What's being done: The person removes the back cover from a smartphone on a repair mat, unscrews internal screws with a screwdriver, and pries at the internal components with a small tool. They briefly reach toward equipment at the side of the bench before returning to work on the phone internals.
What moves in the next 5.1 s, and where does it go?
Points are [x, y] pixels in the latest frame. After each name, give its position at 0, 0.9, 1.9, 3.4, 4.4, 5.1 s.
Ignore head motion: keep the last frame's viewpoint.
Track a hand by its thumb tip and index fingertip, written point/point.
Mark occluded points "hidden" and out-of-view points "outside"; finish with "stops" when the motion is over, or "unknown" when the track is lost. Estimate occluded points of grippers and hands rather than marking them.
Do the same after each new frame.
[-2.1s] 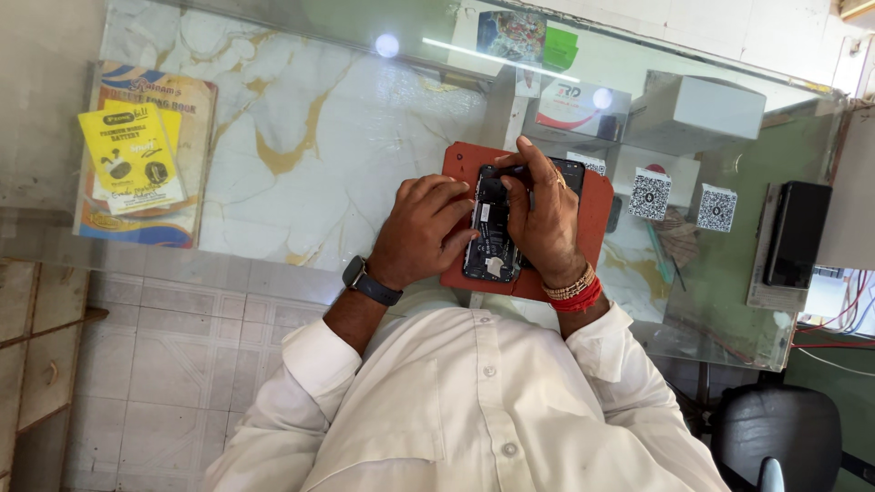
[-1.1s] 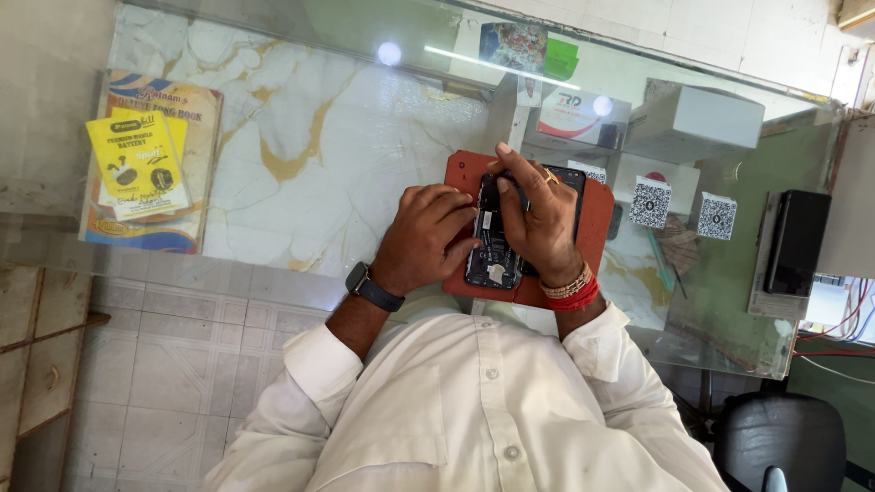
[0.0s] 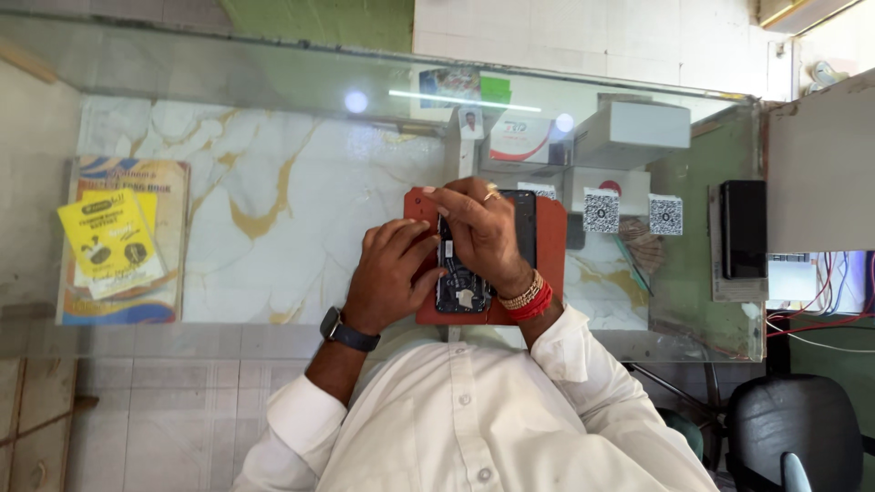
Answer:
small purple and black screwdriver: [443, 212] hidden [452, 202] [547, 214] [504, 210] [474, 204]
left hand: [441, 273]/[436, 238] [430, 268]/[427, 247] [424, 259]/[428, 245] [427, 260]/[418, 257] [428, 261]/[421, 258] [433, 265]/[418, 264]
right hand: [442, 207]/[430, 181] [440, 217]/[424, 189] [449, 210]/[438, 170] [529, 221]/[546, 195] [493, 219]/[513, 180] [468, 211]/[475, 179]

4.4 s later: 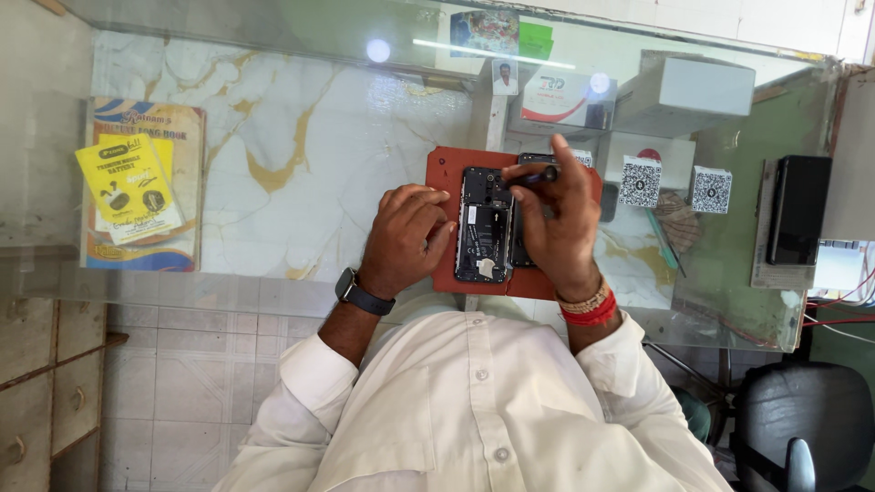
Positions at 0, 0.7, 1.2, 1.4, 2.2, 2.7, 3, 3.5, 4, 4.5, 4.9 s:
small purple and black screwdriver: [535, 176] [502, 168] [496, 165] [495, 161] hidden hidden hidden [477, 168] [486, 159] hidden hidden
right hand: [522, 185]/[549, 142] [495, 174]/[506, 140] [489, 167]/[492, 132] [497, 166]/[490, 129] [484, 170]/[477, 132] stops

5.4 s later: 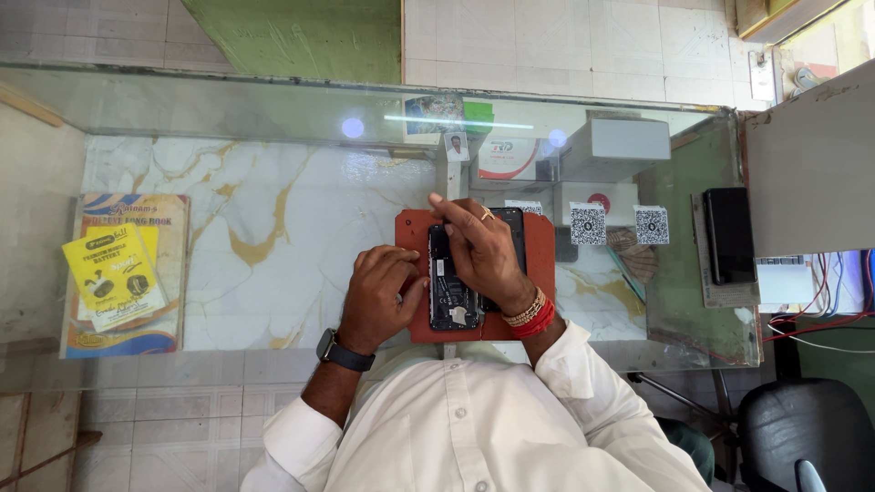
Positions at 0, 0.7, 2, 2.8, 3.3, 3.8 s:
small purple and black screwdriver: hidden [462, 208] [557, 246] [502, 227] [497, 232] [489, 233]
left hand: [421, 281]/[413, 275] [424, 281]/[417, 274] [441, 259]/[445, 227] [443, 252]/[448, 234] stops
right hand: [443, 226]/[433, 191] [461, 218]/[464, 177] [540, 249]/[545, 240] [493, 230]/[511, 198] [482, 234]/[499, 206] [485, 236]/[490, 207]

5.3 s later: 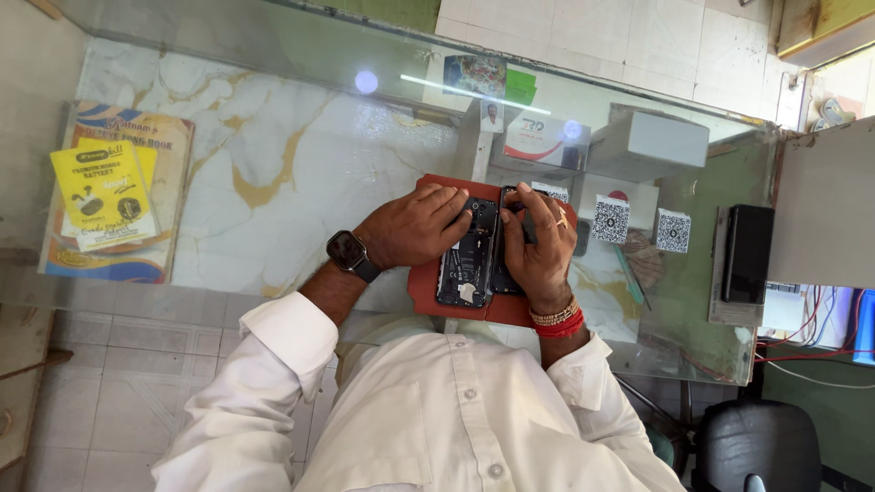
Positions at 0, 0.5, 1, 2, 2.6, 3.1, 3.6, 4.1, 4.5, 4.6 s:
left hand: [452, 230]/[464, 211] [461, 232]/[477, 218] [455, 230]/[481, 184] [462, 238]/[493, 190] [467, 236]/[492, 189] [469, 238]/[486, 188] [472, 237]/[482, 201] stops

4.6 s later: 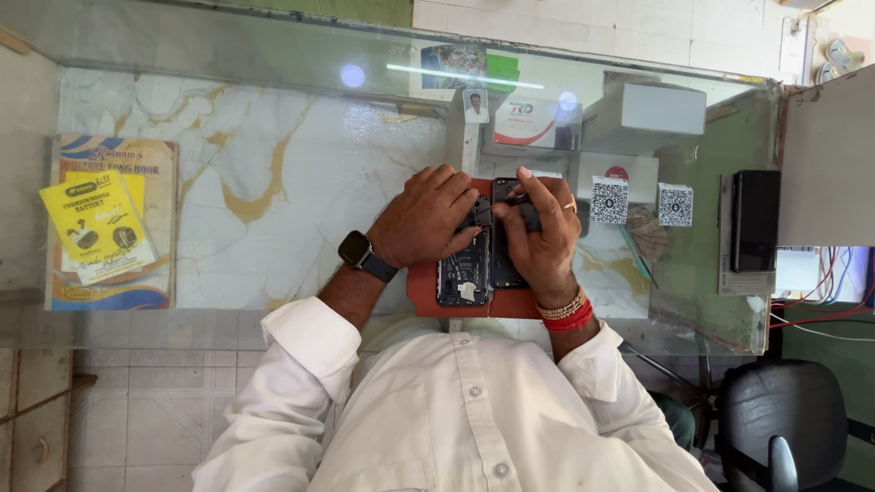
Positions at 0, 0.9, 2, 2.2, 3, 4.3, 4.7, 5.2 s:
small purple and black screwdriver: [515, 198] [542, 194] [509, 240] [496, 249] [487, 251] [687, 194] [663, 185] [654, 203]
black motherboard cover plate: [480, 213] [480, 213] [480, 213] [480, 213] [475, 210] [455, 203] [455, 207] [480, 224]
left hand: [474, 235]/[473, 197] [475, 231]/[473, 190] [470, 234]/[474, 186] [471, 235]/[475, 186] [471, 235]/[476, 186] [454, 228]/[455, 176] [455, 231]/[455, 178] [488, 254]/[498, 191]
right hand: [510, 201]/[524, 165] [533, 203]/[566, 163] [511, 231]/[507, 222] [489, 236]/[487, 226] [493, 234]/[496, 233] [663, 174]/[686, 173] [654, 177]/[667, 177] [651, 195]/[659, 194]

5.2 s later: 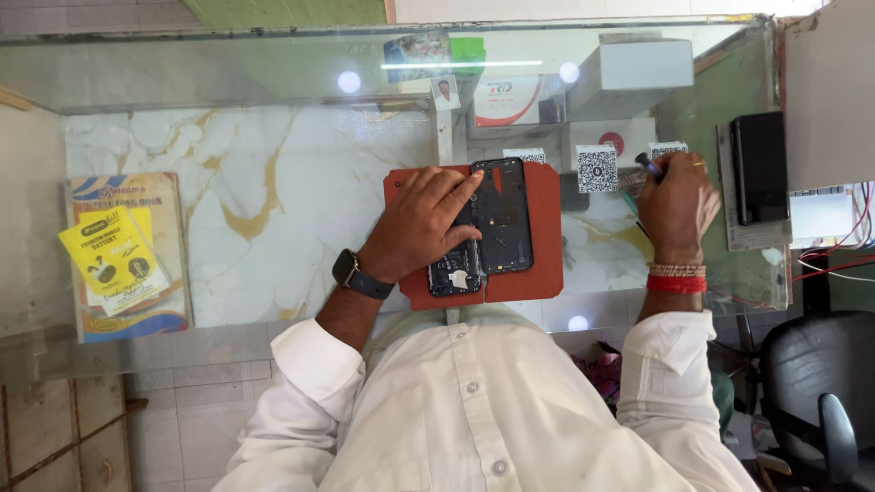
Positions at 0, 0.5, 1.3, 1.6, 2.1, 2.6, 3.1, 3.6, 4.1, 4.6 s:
small purple and black screwdriver: [649, 165] [535, 243] [547, 245] [537, 259] [559, 238] [563, 228] [546, 270] [551, 289] [540, 281] [490, 305]
black motherboard cover plate: [466, 210] [476, 221] [505, 220] [506, 221] [514, 203] stops
left hand: [478, 240]/[479, 175] [487, 243]/[480, 209] [515, 194]/[514, 186] [517, 197]/[516, 190] [519, 192]/[517, 167] [386, 205]/[375, 186] [377, 261]/[366, 250] [381, 252]/[370, 251] [372, 258]/[359, 263] [382, 295]/[372, 287]
right hand: [646, 157]/[654, 155] [530, 241]/[524, 223] [527, 240]/[531, 221] [514, 253]/[530, 212] [534, 232]/[537, 227] [537, 225]/[542, 221] [522, 272]/[547, 262] [527, 272]/[542, 271] [515, 265]/[524, 259] [473, 296]/[493, 284]

